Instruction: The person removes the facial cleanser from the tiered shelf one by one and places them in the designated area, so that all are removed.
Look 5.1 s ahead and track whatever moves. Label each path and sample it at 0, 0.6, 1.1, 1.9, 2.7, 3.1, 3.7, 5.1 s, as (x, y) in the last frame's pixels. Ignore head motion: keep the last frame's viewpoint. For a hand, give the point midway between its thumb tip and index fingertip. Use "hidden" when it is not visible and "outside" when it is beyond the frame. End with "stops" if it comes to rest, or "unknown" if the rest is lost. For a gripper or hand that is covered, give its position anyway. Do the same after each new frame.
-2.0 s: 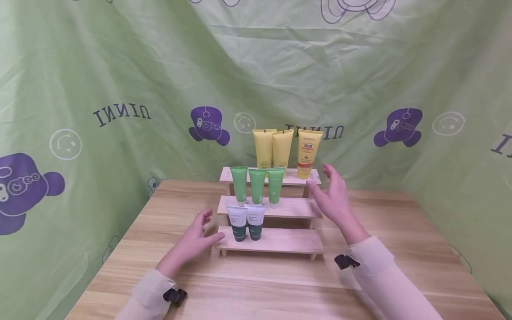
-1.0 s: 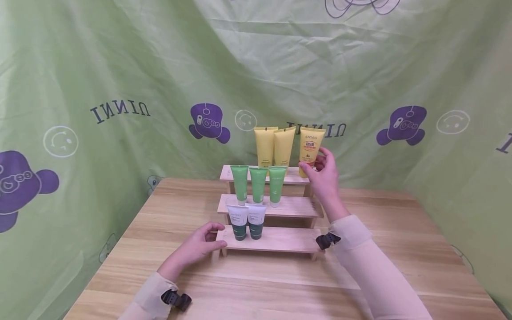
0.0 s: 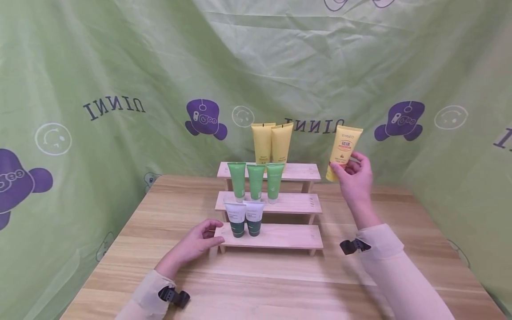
yellow tube with red label: (342, 153) (336, 187) (333, 204) (332, 212) (322, 205) stops
right hand: (342, 158) (339, 191) (337, 207) (338, 213) (315, 162) (292, 153) (285, 149) (289, 150)

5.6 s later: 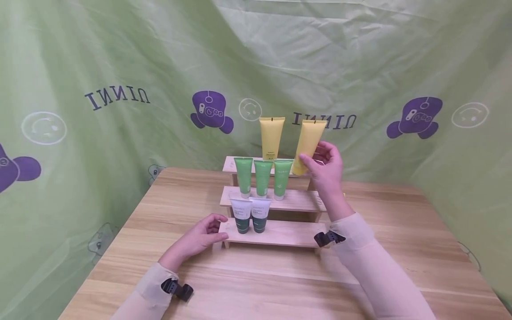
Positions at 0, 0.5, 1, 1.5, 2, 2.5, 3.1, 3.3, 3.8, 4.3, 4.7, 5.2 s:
plain yellow tube: (308, 147) (327, 153) (353, 165) (362, 177) (360, 193) (359, 205) (356, 211) (356, 212) stops
right hand: (310, 149) (329, 156) (355, 169) (365, 181) (366, 194) (364, 203) (360, 210) (360, 211) (362, 211) (361, 189) (340, 176) (304, 158)

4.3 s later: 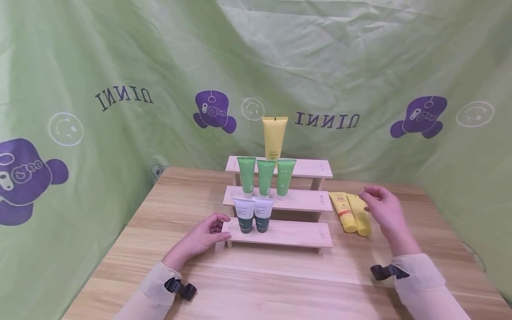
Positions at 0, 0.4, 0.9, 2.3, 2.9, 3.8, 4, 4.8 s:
yellow tube with small dark print: (274, 140) (274, 140) (274, 140) (275, 140) (287, 143) (315, 152) (325, 155) (372, 174)
right hand: (364, 189) (343, 176) (307, 157) (277, 144) (290, 146) (321, 154) (331, 157) (378, 179)

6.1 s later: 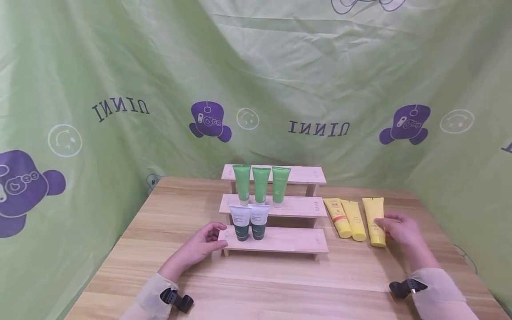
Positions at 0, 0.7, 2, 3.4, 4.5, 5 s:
light green tube: (280, 186) (280, 186) (280, 186) (280, 186) (280, 187) (297, 188)
right hand: (382, 219) (378, 219) (328, 208) (286, 188) (283, 189) (301, 190)

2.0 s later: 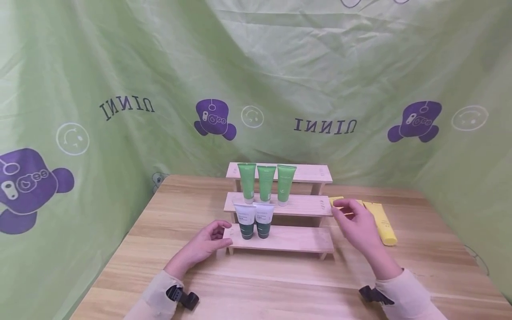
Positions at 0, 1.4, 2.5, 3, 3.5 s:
light green tube: (285, 184) (285, 184) (285, 185) (302, 187) (327, 190)
right hand: (335, 207) (291, 187) (288, 188) (306, 189) (332, 192)

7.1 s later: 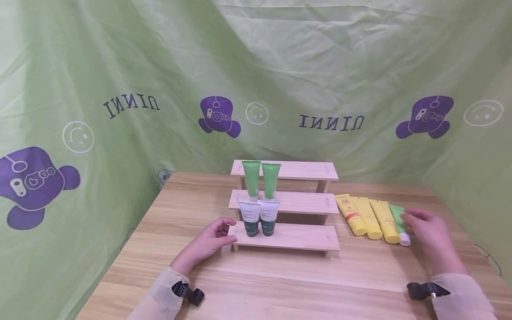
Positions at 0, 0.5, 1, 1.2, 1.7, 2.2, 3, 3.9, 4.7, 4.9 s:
light green tube: (270, 181) (270, 181) (270, 181) (270, 181) (270, 181) (271, 181) (272, 181) (280, 178) (270, 196) (270, 197)
right hand: (403, 212) (361, 205) (324, 198) (310, 195) (281, 187) (274, 184) (275, 184) (300, 179) (270, 195) (270, 196)

